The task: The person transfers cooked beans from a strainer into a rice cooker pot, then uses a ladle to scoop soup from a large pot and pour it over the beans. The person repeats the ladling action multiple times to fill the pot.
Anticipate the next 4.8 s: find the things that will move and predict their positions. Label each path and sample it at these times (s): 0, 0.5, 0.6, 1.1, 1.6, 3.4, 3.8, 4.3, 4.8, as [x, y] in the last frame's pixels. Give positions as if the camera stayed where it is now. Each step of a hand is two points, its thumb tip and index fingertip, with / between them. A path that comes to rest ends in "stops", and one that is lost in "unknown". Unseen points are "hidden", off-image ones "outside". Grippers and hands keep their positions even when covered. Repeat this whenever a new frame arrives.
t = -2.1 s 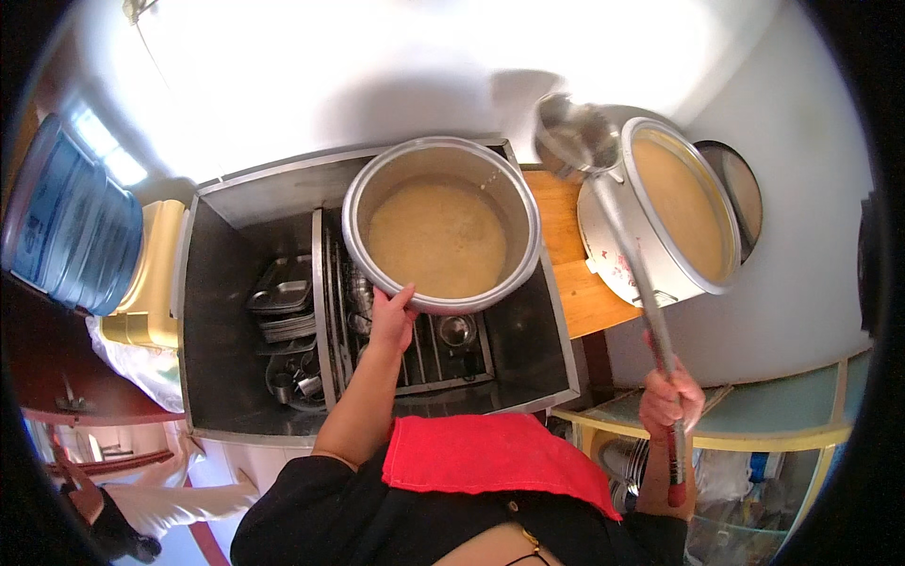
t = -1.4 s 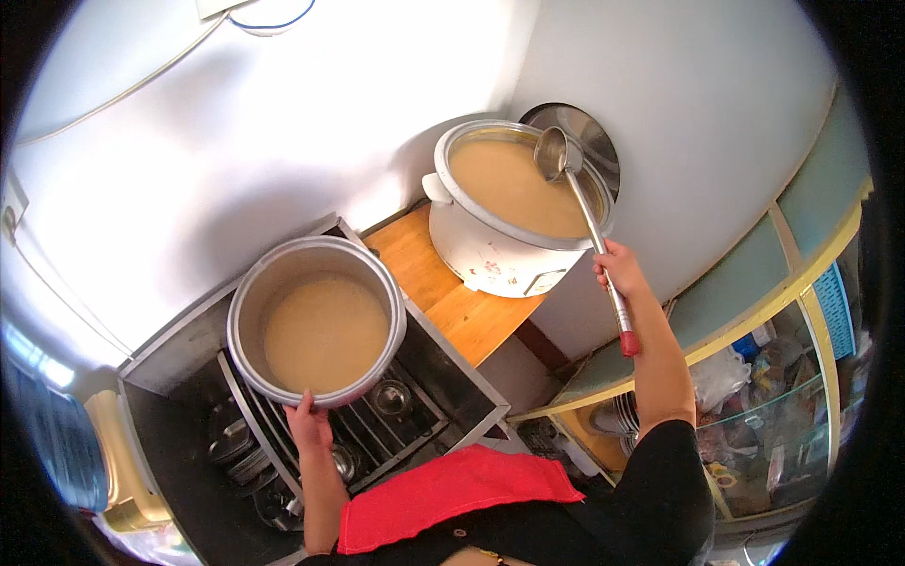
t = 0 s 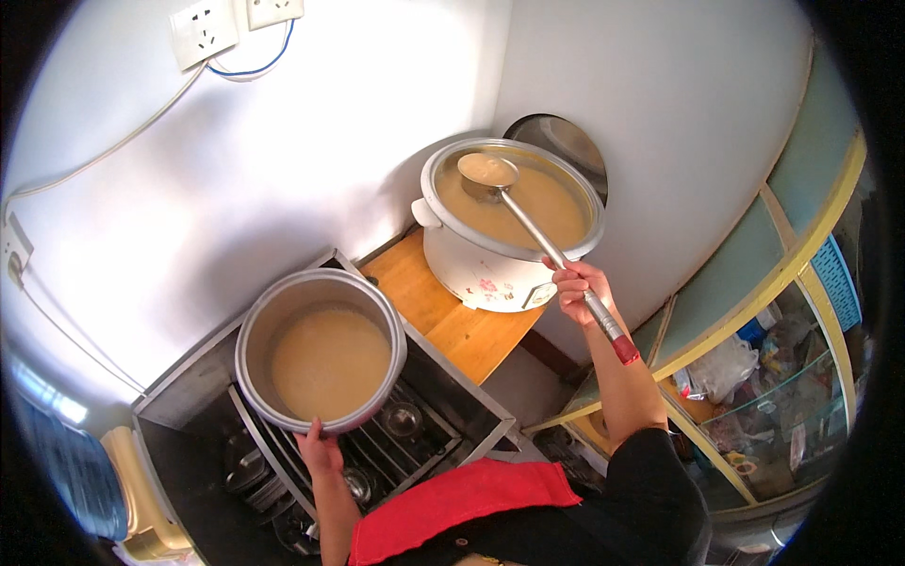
long steel ladle with red handle tip: [533, 231] [557, 227] [560, 226] [524, 236] [399, 342] [574, 210] [577, 225] [562, 222] [543, 223]
right hand: [570, 263]/[550, 261] [606, 275]/[581, 268] [613, 276]/[587, 270] [622, 313]/[578, 303] [529, 388]/[485, 387] [605, 270]/[600, 243] [591, 272]/[588, 248] [576, 257]/[575, 263] [555, 249]/[554, 258]

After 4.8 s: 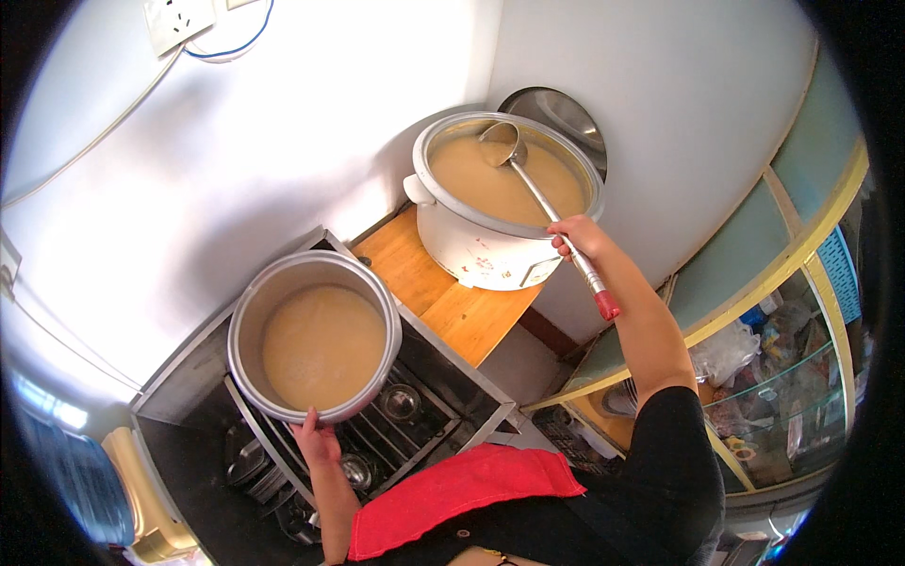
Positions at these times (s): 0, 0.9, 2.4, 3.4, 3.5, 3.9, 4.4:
long steel ladle with red handle tip: [540, 200] [524, 214] [412, 333] [399, 310] [394, 314] [499, 204] [572, 199]
right hand: [553, 226]/[553, 235] [552, 241]/[539, 244] [518, 388]/[493, 389] [508, 384]/[490, 349] [507, 388]/[486, 348] [593, 301]/[565, 273] [591, 241]/[585, 235]

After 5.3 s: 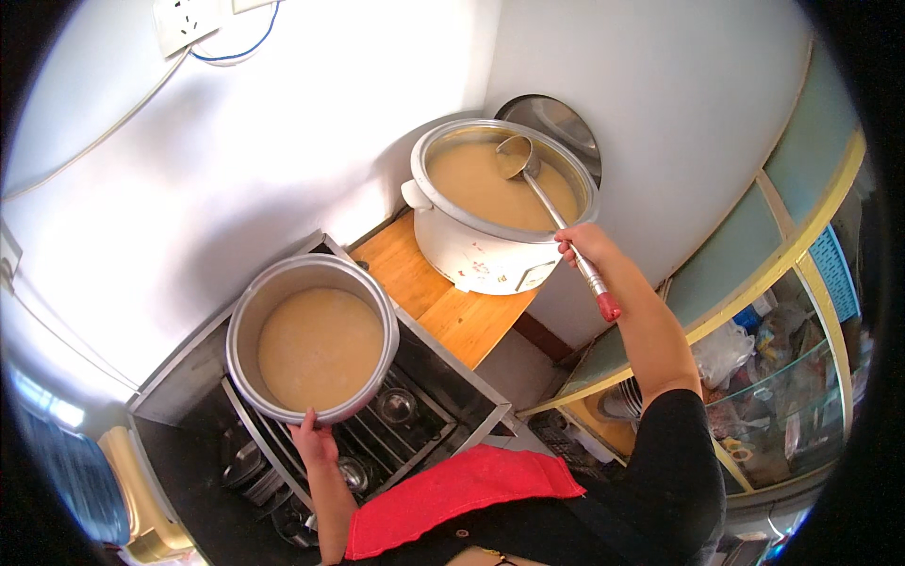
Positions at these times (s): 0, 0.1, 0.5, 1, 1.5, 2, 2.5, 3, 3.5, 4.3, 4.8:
long steel ladle with red handle tip: [549, 207] [544, 207] [521, 202] [538, 203] [539, 205] [410, 303] [400, 340] [391, 324] [493, 229] [569, 207] [556, 206]
right hand: [559, 234]/[563, 243] [553, 233]/[555, 240] [543, 215]/[538, 223] [570, 238]/[559, 241] [619, 274]/[594, 275] [540, 366]/[518, 367] [492, 394]/[476, 390] [495, 393]/[476, 361] [586, 311]/[552, 280] [586, 246]/[579, 233] [573, 239]/[570, 242]

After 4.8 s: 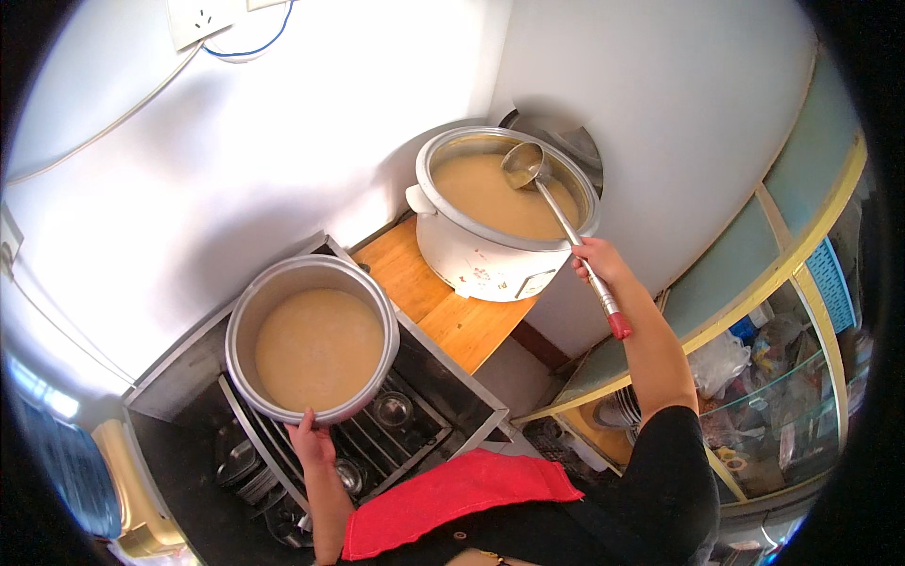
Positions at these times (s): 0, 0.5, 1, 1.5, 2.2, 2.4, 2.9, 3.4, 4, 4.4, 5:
long steel ladle with red handle tip: [559, 215] [537, 212] [522, 214] [521, 215] [531, 216] [483, 250] [389, 351] [404, 334] [416, 306] [557, 212] [557, 209]
right hand: [574, 248]/[571, 251] [549, 242]/[550, 250] [532, 230]/[529, 240] [547, 236]/[538, 242] [616, 290]/[591, 286] [600, 331]/[565, 327] [499, 405]/[480, 400] [503, 405]/[489, 388] [519, 389]/[497, 353] [586, 260]/[576, 242] [569, 239]/[569, 243]

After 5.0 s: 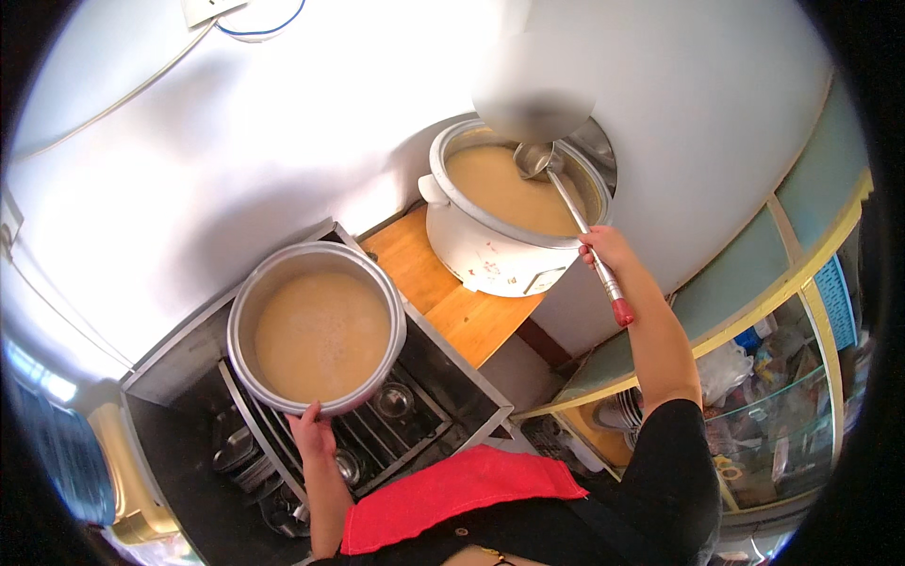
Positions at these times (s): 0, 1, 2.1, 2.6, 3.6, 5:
long steel ladle with red handle tip: [571, 207] [538, 206] [560, 208] [595, 201] [398, 338] [537, 227]
right hand: [581, 237]/[582, 241] [544, 231]/[548, 240] [588, 237]/[577, 241] [647, 258]/[627, 258] [494, 398]/[479, 394] [591, 310]/[577, 271]

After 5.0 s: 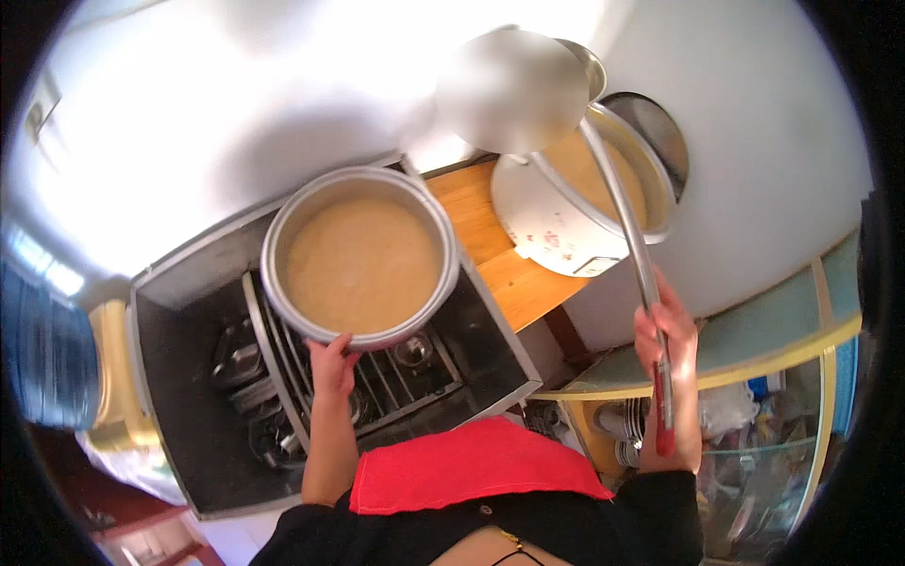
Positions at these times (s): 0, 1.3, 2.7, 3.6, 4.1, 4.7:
long steel ladle with red handle tip: [625, 212] [634, 200] [629, 200] [539, 235] [469, 288] [502, 255]
right hand: [656, 307]/[648, 266] [632, 227]/[630, 236] [641, 241]/[628, 236] [641, 352]/[609, 338] [563, 376]/[543, 363] [577, 380]/[566, 349]

